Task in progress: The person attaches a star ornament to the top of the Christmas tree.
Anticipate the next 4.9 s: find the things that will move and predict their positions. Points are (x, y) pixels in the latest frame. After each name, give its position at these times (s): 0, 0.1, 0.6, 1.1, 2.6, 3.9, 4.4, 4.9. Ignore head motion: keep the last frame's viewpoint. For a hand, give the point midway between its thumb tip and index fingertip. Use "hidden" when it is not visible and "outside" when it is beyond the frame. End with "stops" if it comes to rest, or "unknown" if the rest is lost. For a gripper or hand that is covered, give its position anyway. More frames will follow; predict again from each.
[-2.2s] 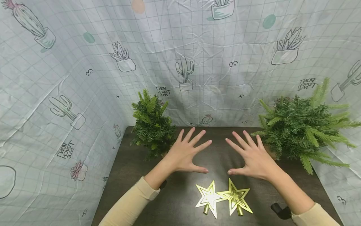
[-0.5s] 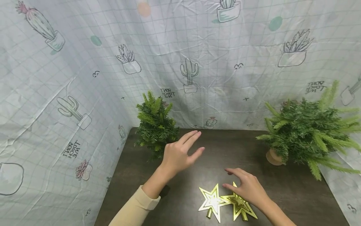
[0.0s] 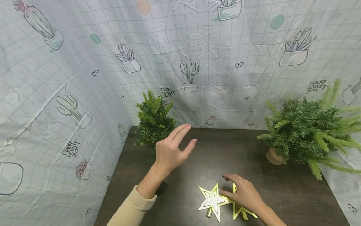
gold star tree topper: (213, 200) (213, 200) (213, 200) (213, 200) (213, 199) (213, 198) (212, 197) (214, 193)
left hand: (199, 133) (197, 131) (185, 126) (170, 121) (148, 113) stops
right hand: (225, 183) (225, 184) (224, 189) (225, 193) (224, 199) (224, 199) (224, 195) (226, 189)

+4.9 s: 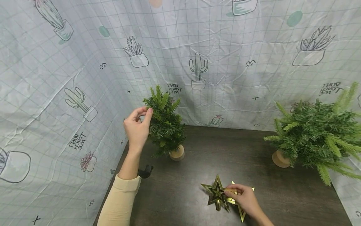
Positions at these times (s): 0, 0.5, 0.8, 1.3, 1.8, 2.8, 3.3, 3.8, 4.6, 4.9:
small artificial Christmas tree: (166, 124) (166, 123) (167, 124) (169, 123) (176, 124) (190, 126) (195, 126) (199, 127) (194, 126) (193, 126)
gold star tree topper: (218, 192) (220, 186) (223, 181) (226, 179) (227, 178) (230, 175) (230, 175) (230, 175) (230, 172) (231, 171)
left hand: (157, 109) (156, 108) (157, 109) (160, 108) (166, 108) (184, 110) (189, 110) (193, 111) (188, 109) (186, 110)
right hand: (230, 189) (235, 184) (238, 181) (241, 178) (243, 176) (247, 175) (248, 174) (248, 174) stops

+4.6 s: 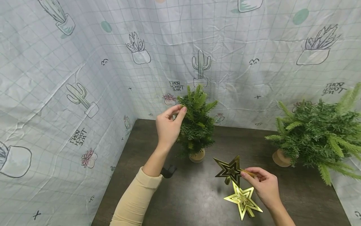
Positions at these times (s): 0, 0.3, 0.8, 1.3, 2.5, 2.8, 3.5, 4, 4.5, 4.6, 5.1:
gold star tree topper: (231, 171) (232, 170) (233, 170) (233, 169) (237, 163) (237, 163) (240, 157) (241, 152) (241, 147) (239, 147) (237, 142)
left hand: (190, 107) (189, 108) (187, 108) (182, 112) (183, 125) stops
right hand: (249, 171) (250, 171) (251, 170) (252, 169) (257, 165) (257, 164) (261, 160) (263, 154) (262, 149) (261, 148) (259, 144)

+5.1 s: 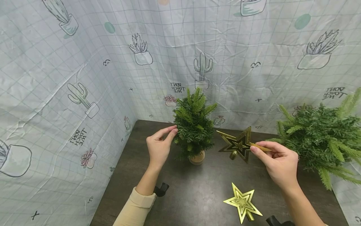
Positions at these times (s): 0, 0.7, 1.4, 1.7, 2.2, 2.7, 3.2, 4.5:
gold star tree topper: (237, 144) (234, 134) (233, 128) (232, 122) (231, 112) (230, 104) (229, 98) (226, 81)
right hand: (260, 147) (257, 136) (256, 130) (256, 124) (256, 112) (254, 104) (254, 98) (251, 80)

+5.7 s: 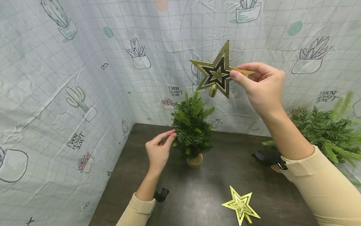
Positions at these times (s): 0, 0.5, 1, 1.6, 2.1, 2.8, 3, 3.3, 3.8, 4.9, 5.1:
gold star tree topper: (215, 73) (209, 70) (206, 66) (203, 66) (199, 71) (197, 78) (197, 79) (197, 79) (200, 79) stops
right hand: (239, 71) (234, 68) (230, 64) (225, 65) (220, 69) (217, 75) (217, 76) (218, 77) (225, 74) (256, 74) (262, 77)

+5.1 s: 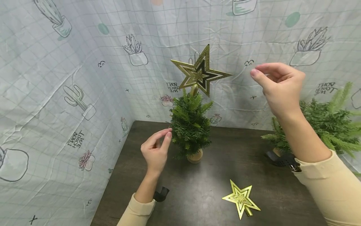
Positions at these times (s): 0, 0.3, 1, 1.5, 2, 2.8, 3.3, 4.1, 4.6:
left hand: (176, 132) (184, 136) (204, 148) (214, 154) (223, 160) (236, 173) (242, 181) (246, 194) (245, 196)
right hand: (259, 71) (270, 75) (291, 83) (310, 87) (329, 89) (347, 102) (344, 106) stops

